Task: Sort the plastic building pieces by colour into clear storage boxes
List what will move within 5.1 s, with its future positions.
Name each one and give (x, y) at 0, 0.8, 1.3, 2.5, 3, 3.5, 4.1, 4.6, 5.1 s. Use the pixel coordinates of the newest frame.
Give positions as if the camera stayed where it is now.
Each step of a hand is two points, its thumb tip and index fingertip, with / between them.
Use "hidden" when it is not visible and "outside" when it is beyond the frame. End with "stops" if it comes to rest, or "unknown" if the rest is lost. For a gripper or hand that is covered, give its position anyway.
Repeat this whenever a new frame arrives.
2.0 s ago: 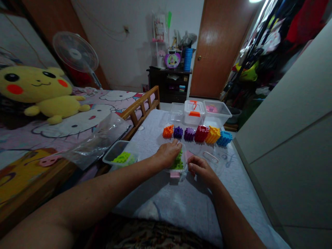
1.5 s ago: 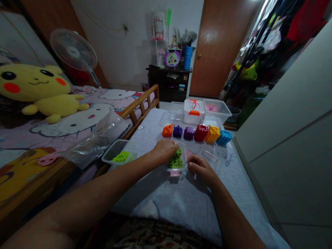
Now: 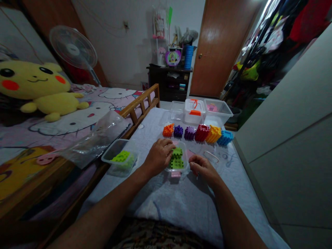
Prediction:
small clear lid with handle: (211, 156) (211, 156) (211, 156) (211, 156) (208, 153) (187, 151) (171, 155) (171, 156) (176, 159)
left hand: (172, 151)/(175, 149) (174, 162)/(177, 163) (174, 158)/(178, 158) (163, 145)/(164, 139) (164, 147)/(167, 141) (163, 146)/(165, 142) (164, 145)/(167, 143) (166, 148)/(166, 142) (167, 152)/(164, 146)
right hand: (189, 164)/(190, 164) (188, 165)/(189, 166) (188, 165)/(190, 166) (215, 157)/(215, 153) (214, 155)/(213, 157) (193, 153)/(190, 147) (174, 151)/(174, 145) (172, 151)/(173, 144) (188, 157)/(190, 155)

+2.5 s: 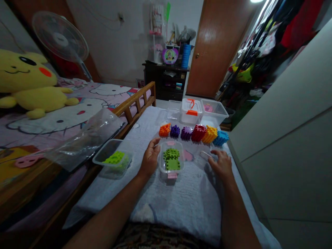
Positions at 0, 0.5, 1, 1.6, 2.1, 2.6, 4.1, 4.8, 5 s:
small clear box with pink latches: (172, 161) (172, 161) (172, 161) (172, 161) (172, 162) (175, 164) (178, 162) stops
small clear lid with handle: (206, 156) (204, 154) (184, 152) (168, 155) (169, 157) (173, 160) (178, 156) stops
bunch of green building pieces: (172, 159) (172, 159) (172, 159) (172, 159) (170, 161) (174, 163) (178, 160) stops
left hand: (159, 146)/(161, 140) (161, 148)/(163, 141) (159, 147)/(162, 143) (160, 146)/(163, 143) (163, 148)/(163, 142) (163, 153)/(161, 147) (164, 149)/(168, 144) (164, 152)/(167, 144) (164, 153)/(167, 145)
right hand: (211, 157)/(211, 153) (210, 155)/(209, 157) (190, 154)/(187, 147) (171, 151)/(170, 146) (169, 152)/(170, 144) (185, 158)/(187, 156) (193, 158)/(194, 152) (192, 160)/(193, 151) (192, 161)/(192, 150)

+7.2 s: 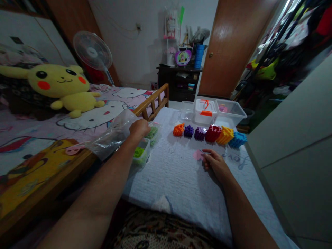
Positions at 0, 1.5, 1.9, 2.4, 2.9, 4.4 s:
clear rectangular plastic tub: (187, 111) (187, 107) (186, 109) (185, 95) (197, 151) (188, 164)
clear rectangular tub lid: hidden hidden hidden (185, 89) (207, 143) hidden
left hand: (148, 128)/(147, 129) (184, 108)/(182, 110) (182, 108)/(181, 110) (177, 101)/(175, 101) (180, 145)/(180, 141) (173, 155)/(175, 142)
right hand: (204, 154)/(203, 152) (189, 118)/(186, 116) (189, 119)/(186, 117) (191, 110)/(188, 105) (223, 138)/(221, 137) unknown

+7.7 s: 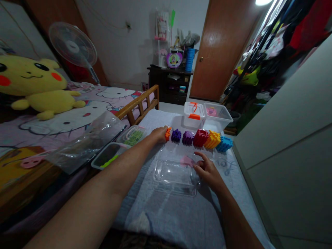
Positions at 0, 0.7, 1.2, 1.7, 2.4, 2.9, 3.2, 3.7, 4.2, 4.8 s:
clear rectangular plastic tub: (175, 174) (176, 172) (176, 170) (175, 173) (174, 179) (173, 183) stops
bunch of orange building pieces: (168, 133) (165, 133) (166, 128) (179, 170) (179, 177) (181, 178) (180, 179) (180, 179) (180, 178) (177, 176)
left hand: (168, 142)/(168, 131) (163, 143)/(164, 132) (162, 138)/(166, 126) (173, 176)/(179, 165) (171, 189)/(181, 169) (176, 187)/(180, 171) (176, 188)/(184, 168) (179, 184)/(181, 172) (179, 185)/(180, 173) (171, 175)/(178, 165)
right hand: (194, 165)/(194, 155) (198, 167)/(199, 161) (191, 172)/(196, 178) (190, 187)/(194, 197) (192, 186)/(191, 189) (192, 180)/(192, 182) (192, 180)/(191, 181) (192, 180)/(190, 179) stops

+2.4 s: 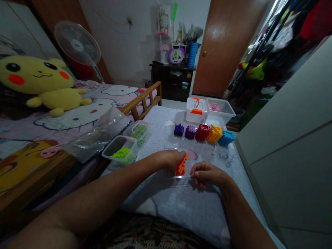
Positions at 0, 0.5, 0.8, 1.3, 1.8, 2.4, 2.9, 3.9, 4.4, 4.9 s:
left hand: (174, 177)/(183, 161) (179, 175)/(183, 162) (179, 177)/(187, 159) (182, 173)/(183, 163) (182, 174)/(183, 164) (174, 165)/(181, 156) (180, 174)/(183, 164) (174, 159)/(180, 151) (178, 164)/(180, 160) (179, 156)/(183, 152)
right hand: (194, 175)/(193, 178) (194, 169)/(194, 171) (194, 169)/(194, 171) (194, 169)/(193, 169) stops

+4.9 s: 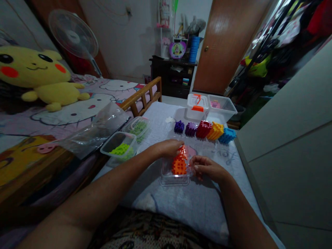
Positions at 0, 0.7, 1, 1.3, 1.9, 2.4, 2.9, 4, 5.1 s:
bunch of dark violet building pieces: (179, 127) (179, 127) (179, 127) (179, 127) (179, 127) (179, 127) (181, 126) (181, 125) (178, 135)
left hand: (179, 153)/(183, 149) (177, 156)/(181, 153) (177, 153)/(182, 149) (178, 155)/(180, 153) (176, 152)/(182, 149) (174, 130)/(179, 120) (177, 131)/(182, 121) (177, 131)/(180, 124) (172, 144)/(179, 133)

